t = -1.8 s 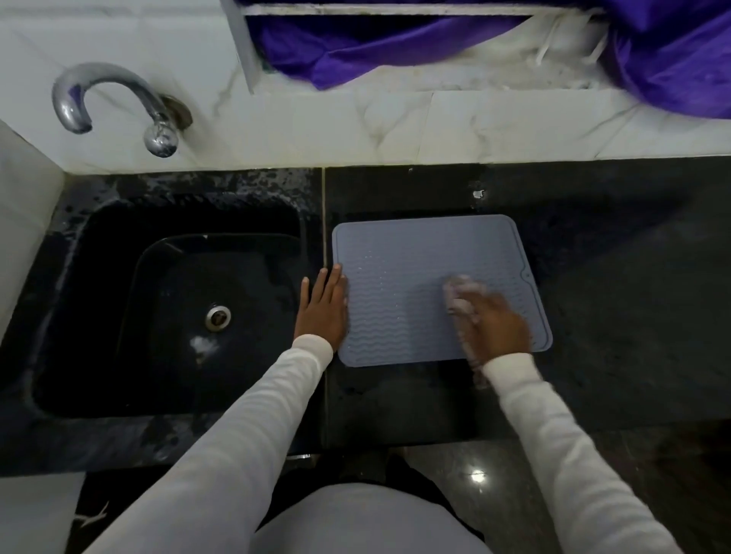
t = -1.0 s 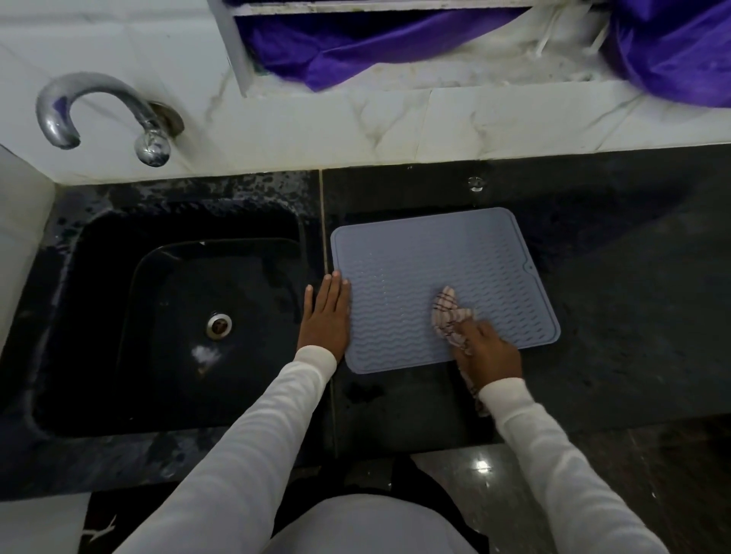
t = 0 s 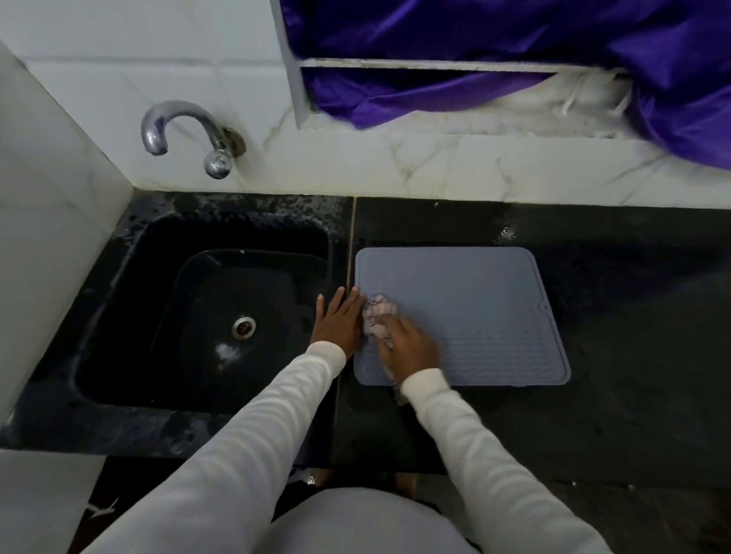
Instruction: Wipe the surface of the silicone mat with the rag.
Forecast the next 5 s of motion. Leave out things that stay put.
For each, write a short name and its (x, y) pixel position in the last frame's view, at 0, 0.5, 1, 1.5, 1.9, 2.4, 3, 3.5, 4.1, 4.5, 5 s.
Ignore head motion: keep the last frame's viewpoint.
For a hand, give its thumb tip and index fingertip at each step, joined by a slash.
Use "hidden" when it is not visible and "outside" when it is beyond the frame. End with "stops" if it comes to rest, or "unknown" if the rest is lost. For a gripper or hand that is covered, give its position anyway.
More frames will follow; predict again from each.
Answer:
checkered rag: (379, 320) (425, 311) (547, 323) (448, 297) (399, 288) (526, 290) (492, 299) (385, 302) (519, 308) (512, 300) (387, 277)
left hand: (362, 321)/(361, 292) (360, 321)/(360, 290) (360, 321)/(359, 288) (368, 308)/(364, 283) (367, 316)/(361, 295) (357, 321)/(360, 288) (359, 331)/(362, 298) (360, 345)/(358, 307) (361, 329)/(362, 298) (362, 326)/(365, 301) (369, 304)/(365, 281)
right hand: (377, 339)/(381, 322) (430, 346)/(433, 323) (539, 331)/(556, 319) (442, 306)/(453, 284) (402, 324)/(398, 306) (527, 302)/(528, 284) (488, 302)/(489, 284) (390, 340)/(389, 313) (521, 320)/(527, 300) (510, 306)/(522, 296) (390, 296)/(387, 276)

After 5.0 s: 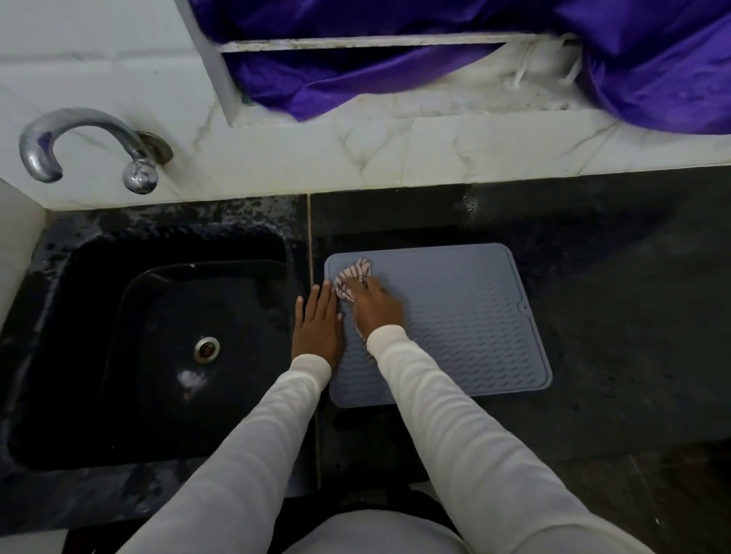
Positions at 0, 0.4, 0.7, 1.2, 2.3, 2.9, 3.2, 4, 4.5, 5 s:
checkered rag: (353, 281) (403, 273) (508, 267) (399, 253) (476, 248) (367, 283) (463, 261) (455, 260) (366, 262) (479, 249)
right hand: (358, 301)/(353, 279) (418, 285)/(416, 268) (512, 278)/(520, 265) (399, 262)/(400, 249) (482, 257)/(488, 243) (378, 299)/(372, 276) (474, 267)/(473, 259) (451, 265)/(455, 251) (391, 270)/(376, 249) (504, 253)/(496, 239)

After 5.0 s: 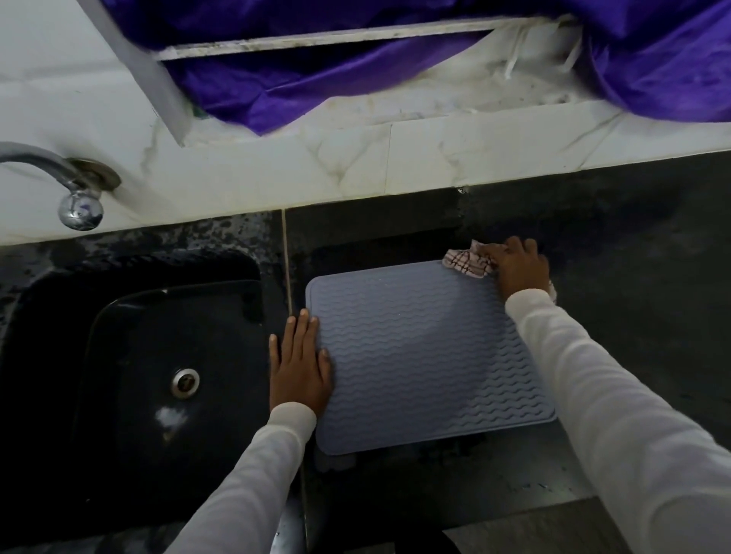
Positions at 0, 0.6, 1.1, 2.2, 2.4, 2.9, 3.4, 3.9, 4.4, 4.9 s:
checkered rag: (474, 262) (470, 267) (349, 282) (361, 322) (324, 317) (327, 377) (384, 430) (387, 366) (493, 346) (446, 340)
left hand: (322, 348)/(311, 317) (320, 350)/(308, 318) (321, 349)/(310, 316) (303, 324)/(311, 300) (310, 329)/(310, 302) (308, 325)/(309, 296) (315, 332)/(308, 301) (332, 362)/(317, 334) stops
right hand: (502, 266)/(492, 250) (482, 278)/(479, 257) (368, 287)/(351, 271) (351, 299)/(348, 285) (324, 329)/(323, 303) (330, 448)/(326, 401) (373, 415)/(362, 394) (400, 412)/(383, 366) (509, 382)/(499, 345) (448, 360)/(448, 329)

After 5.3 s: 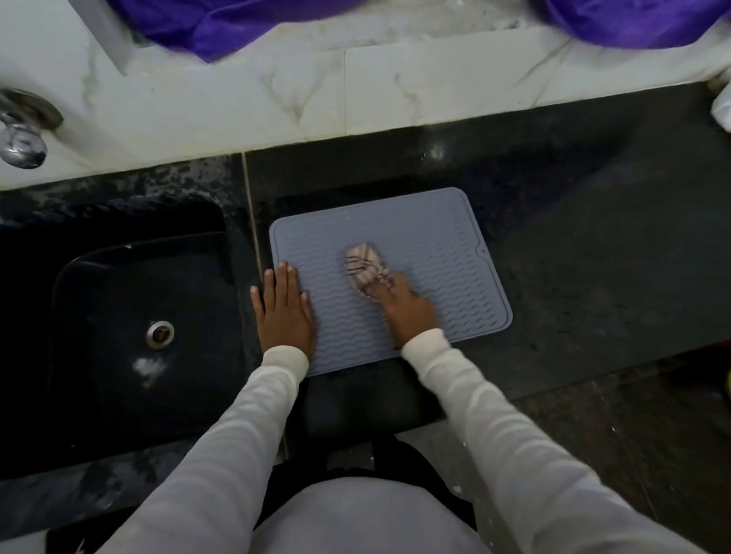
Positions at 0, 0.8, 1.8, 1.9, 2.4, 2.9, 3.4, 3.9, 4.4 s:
checkered rag: (369, 272) (321, 268) (441, 258) (402, 264) (338, 265) (443, 238) (352, 283) (470, 266) (334, 276)
right hand: (392, 305)/(375, 288) (322, 293)/(324, 273) (441, 265)/(447, 251) (402, 270)/(405, 255) (368, 296)/(351, 275) (457, 259)/(456, 244) (361, 309)/(360, 287) (487, 285)/(487, 263) (346, 292)/(343, 271)

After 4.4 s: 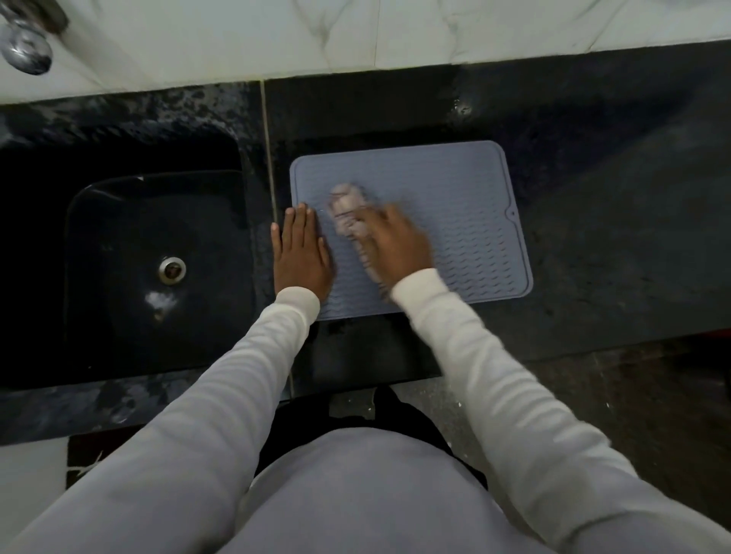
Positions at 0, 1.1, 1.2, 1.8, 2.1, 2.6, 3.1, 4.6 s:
checkered rag: (352, 220) (392, 192) (340, 191) (444, 171) (479, 156) (320, 159) (491, 150) (437, 175)
left hand: (319, 240)/(305, 211) (318, 217)/(306, 204) (312, 208)/(303, 185) (309, 199)/(296, 176) (310, 197)/(298, 176) (315, 213)/(299, 183) (307, 197)/(297, 174) (301, 211)/(298, 172)
right hand: (363, 239)/(361, 217) (400, 199)/(402, 174) (347, 203)/(351, 175) (465, 200)/(461, 165) (484, 166)/(489, 155) (325, 188)/(322, 149) (498, 170)/(494, 134) (433, 182)/(431, 163)

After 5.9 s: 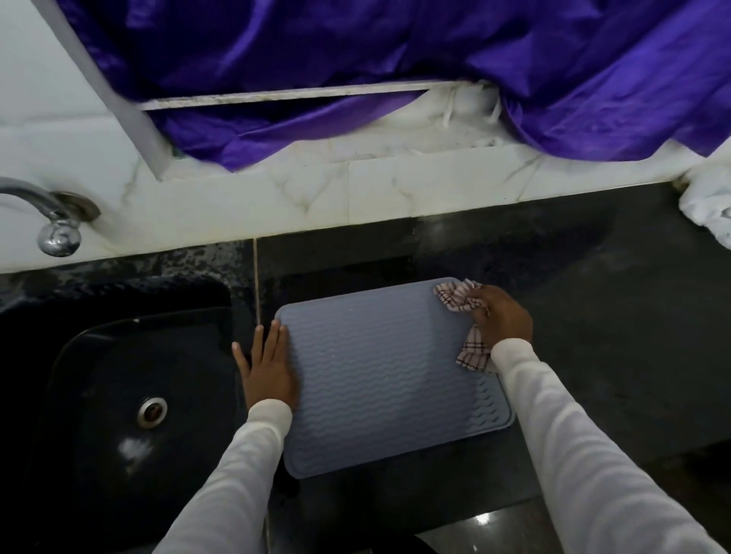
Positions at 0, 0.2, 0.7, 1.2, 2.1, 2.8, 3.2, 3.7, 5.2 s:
checkered rag: (469, 314) (451, 303) (447, 302) (466, 326) (488, 383) (485, 380) (500, 412) (506, 451) (289, 340)
left hand: (279, 363)/(278, 326) (286, 369)/(276, 330) (424, 331)/(423, 295) (439, 330)/(428, 298) (434, 338)/(425, 305) (395, 374)/(379, 329) (395, 371)/(377, 329) (395, 371)/(377, 330) (274, 348)/(270, 316)
right hand: (477, 310)/(469, 293) (458, 298)/(454, 277) (456, 295)/(456, 280) (471, 323)/(474, 313) (495, 381)/(494, 363) (491, 377)/(490, 362) (501, 413)/(500, 381) (500, 455)/(505, 425) (288, 328)/(286, 305)

